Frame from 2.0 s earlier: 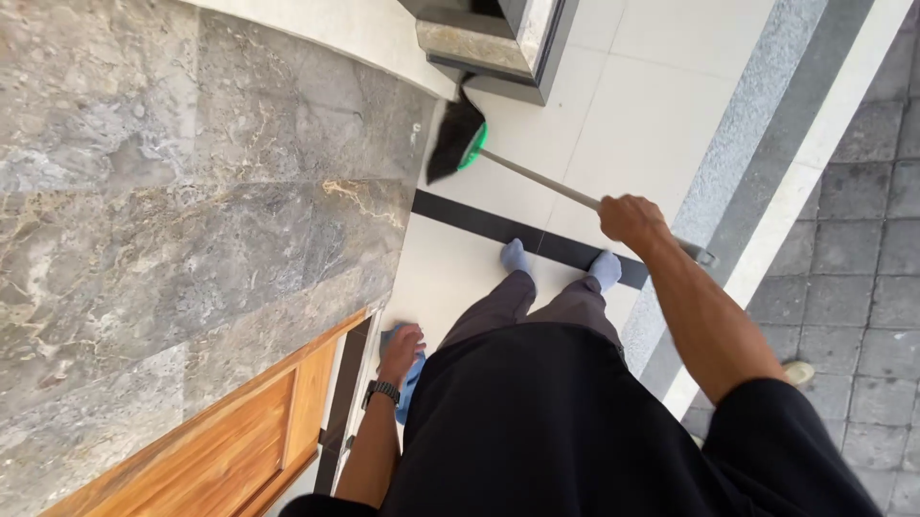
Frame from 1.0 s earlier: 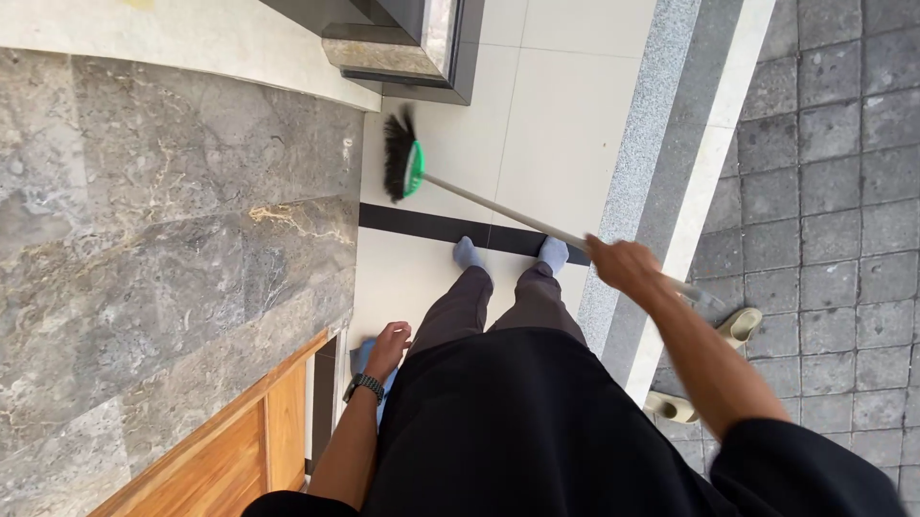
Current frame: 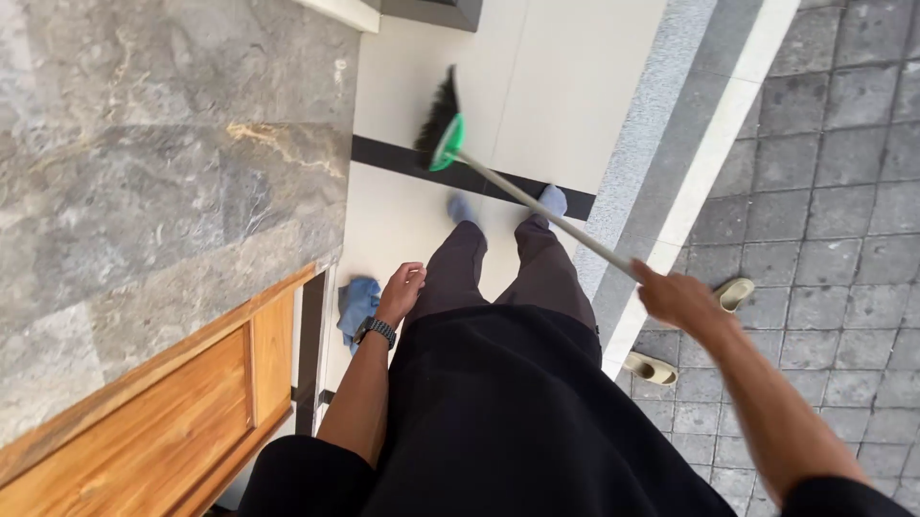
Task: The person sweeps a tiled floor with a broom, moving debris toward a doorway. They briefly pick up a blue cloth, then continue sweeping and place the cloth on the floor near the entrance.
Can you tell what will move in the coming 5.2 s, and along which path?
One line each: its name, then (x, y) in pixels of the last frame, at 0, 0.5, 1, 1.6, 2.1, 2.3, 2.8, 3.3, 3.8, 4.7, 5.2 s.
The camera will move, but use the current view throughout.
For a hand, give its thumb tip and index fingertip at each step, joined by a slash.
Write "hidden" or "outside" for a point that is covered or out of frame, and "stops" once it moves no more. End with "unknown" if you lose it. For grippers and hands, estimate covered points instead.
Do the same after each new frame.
broom with green head and black bristles: (540, 210) (554, 241) (565, 336) (493, 376) (647, 436) (508, 421) (666, 446) (562, 352) (534, 315) (475, 138) outside
left hand: (421, 272)/(420, 269) (393, 324)/(393, 319) (371, 372)/(376, 369) (369, 388)/(374, 378) (411, 440)/(414, 434) (418, 443)/(418, 437) (420, 431)/(418, 417) (416, 396)/(414, 385) (374, 303)/(378, 294) (375, 245)/(377, 236) (451, 219)/(452, 221)
right hand: (640, 297)/(632, 269) (638, 333)/(634, 309) (627, 485)/(635, 454) (570, 454)/(567, 427) outside (581, 504)/(580, 480) outside (651, 468)/(659, 475) (616, 404)/(621, 387) (558, 187)/(561, 181) outside

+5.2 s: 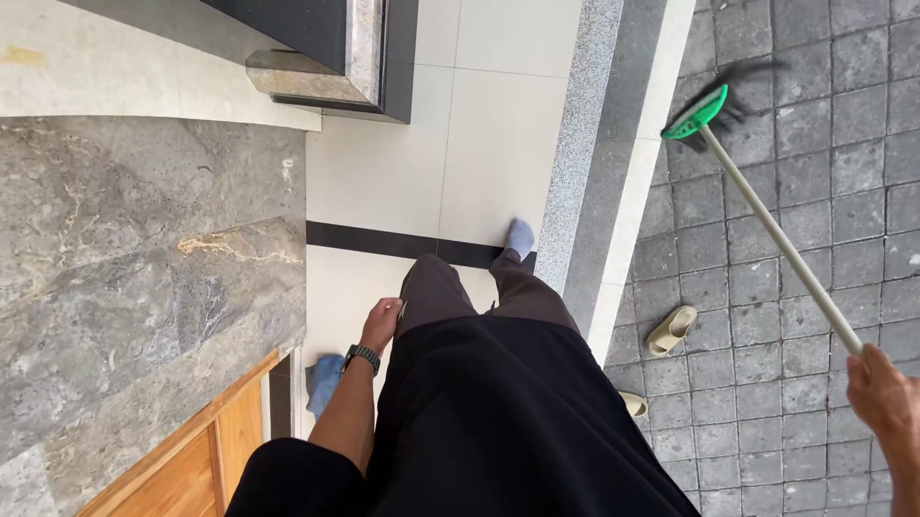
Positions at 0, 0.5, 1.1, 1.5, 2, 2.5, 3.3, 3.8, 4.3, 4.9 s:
broom with green head and black bristles: (772, 227) (532, 145) (679, 79) (620, 36) outside outside outside outside outside outside
left hand: (399, 299)/(400, 299) (417, 229)/(416, 226) (392, 188)/(395, 193) (423, 87)/(423, 92) (466, 142)/(455, 152) (491, 4)/(483, 17) (497, 46)/(487, 60) (503, 97)/(497, 114) (450, 79)/(443, 93) (483, 133)/(482, 144)
right hand: (852, 351)/(857, 355) (649, 196)/(650, 194) (850, 163)/(855, 158) (748, 86)/(754, 97) (896, 41)/(898, 56) (866, 44)/(866, 60) outside (892, 84)/(897, 90) outside (843, 129)/(863, 90)

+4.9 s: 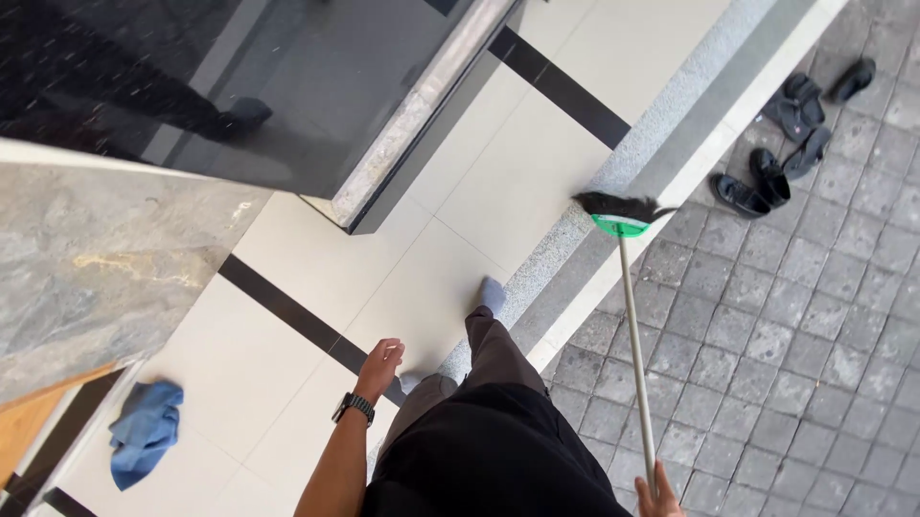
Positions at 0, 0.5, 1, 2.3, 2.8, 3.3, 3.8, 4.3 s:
broom with green head and black bristles: (634, 337) (387, 355) outside outside outside outside outside outside
left hand: (401, 345)/(398, 343) (325, 404)/(315, 393) outside outside outside outside outside outside
right hand: (638, 473)/(660, 452) (486, 359)/(477, 333) outside outside outside outside outside outside

